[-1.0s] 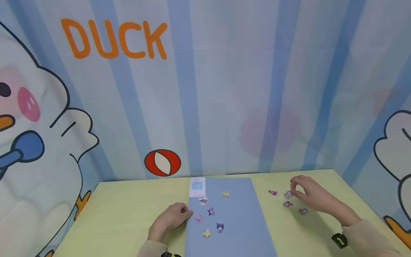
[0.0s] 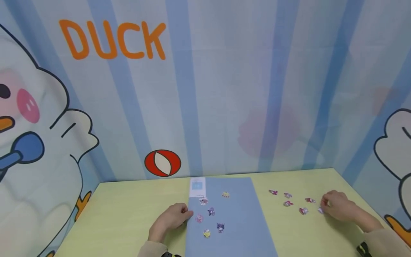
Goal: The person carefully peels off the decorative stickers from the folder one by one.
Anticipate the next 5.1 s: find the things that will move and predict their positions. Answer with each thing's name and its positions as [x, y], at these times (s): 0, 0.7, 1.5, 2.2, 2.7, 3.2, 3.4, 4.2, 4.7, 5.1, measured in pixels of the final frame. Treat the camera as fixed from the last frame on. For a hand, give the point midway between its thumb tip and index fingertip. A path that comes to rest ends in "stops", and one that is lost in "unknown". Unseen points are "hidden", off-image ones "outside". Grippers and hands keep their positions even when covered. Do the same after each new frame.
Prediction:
cream and pink character sticker: [226, 194] [226, 194] [226, 194] [226, 194] [225, 195] [224, 194] [224, 194] [237, 193] [265, 189] [289, 186]

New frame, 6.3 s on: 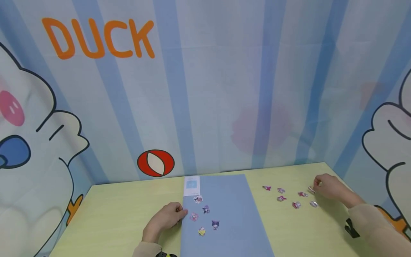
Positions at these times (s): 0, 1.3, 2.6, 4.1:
right hand: [305, 182] [303, 183] [247, 179] [207, 197]

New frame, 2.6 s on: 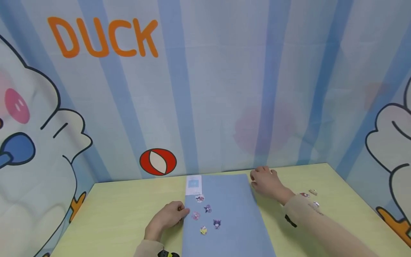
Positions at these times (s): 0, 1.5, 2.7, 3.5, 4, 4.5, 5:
small purple character sticker: [208, 208] [208, 209] [210, 204] [261, 181] [281, 181] [290, 183] [291, 184]
right hand: [249, 178] [208, 196] [211, 194] [255, 175] [276, 175] [283, 177] [286, 178]

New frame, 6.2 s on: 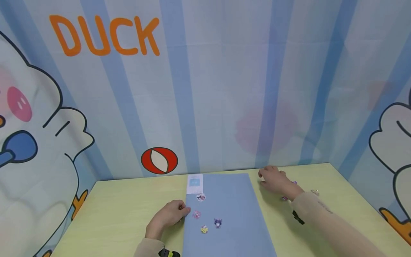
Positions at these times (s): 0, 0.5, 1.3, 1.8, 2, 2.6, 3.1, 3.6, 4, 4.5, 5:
large dark purple character sticker: [218, 223] [218, 223] [218, 223] [218, 224] [219, 223] [222, 221] [252, 205] [278, 206] [282, 208] stops
right hand: [255, 176] [227, 191] [212, 213] [215, 213] [216, 212] [223, 208] [251, 196] [272, 195] [275, 198] [275, 195] [250, 196]

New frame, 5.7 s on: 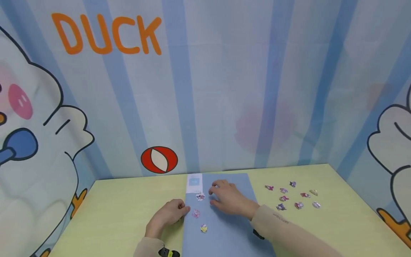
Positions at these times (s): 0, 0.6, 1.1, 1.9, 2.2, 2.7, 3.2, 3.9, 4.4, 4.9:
white, pink and purple sticker: [200, 196] [200, 196] [200, 197] [200, 197] [201, 194] [220, 180] [257, 181] [272, 197] stops
right hand: [210, 193] [203, 191] [202, 189] [202, 188] [202, 186] [220, 174] [254, 174] [268, 188] [269, 189] [254, 187]

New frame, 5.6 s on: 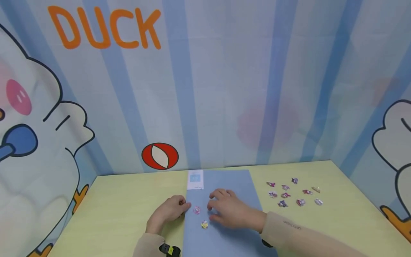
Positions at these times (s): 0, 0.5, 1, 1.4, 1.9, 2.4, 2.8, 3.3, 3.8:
yellow character sticker: [205, 225] [204, 225] [204, 225] [204, 225] [204, 224] [204, 226] [217, 220] [254, 216] [283, 217]
right hand: [209, 209] [201, 218] [202, 219] [203, 218] [203, 218] [204, 216] [217, 209] [251, 205] [277, 207]

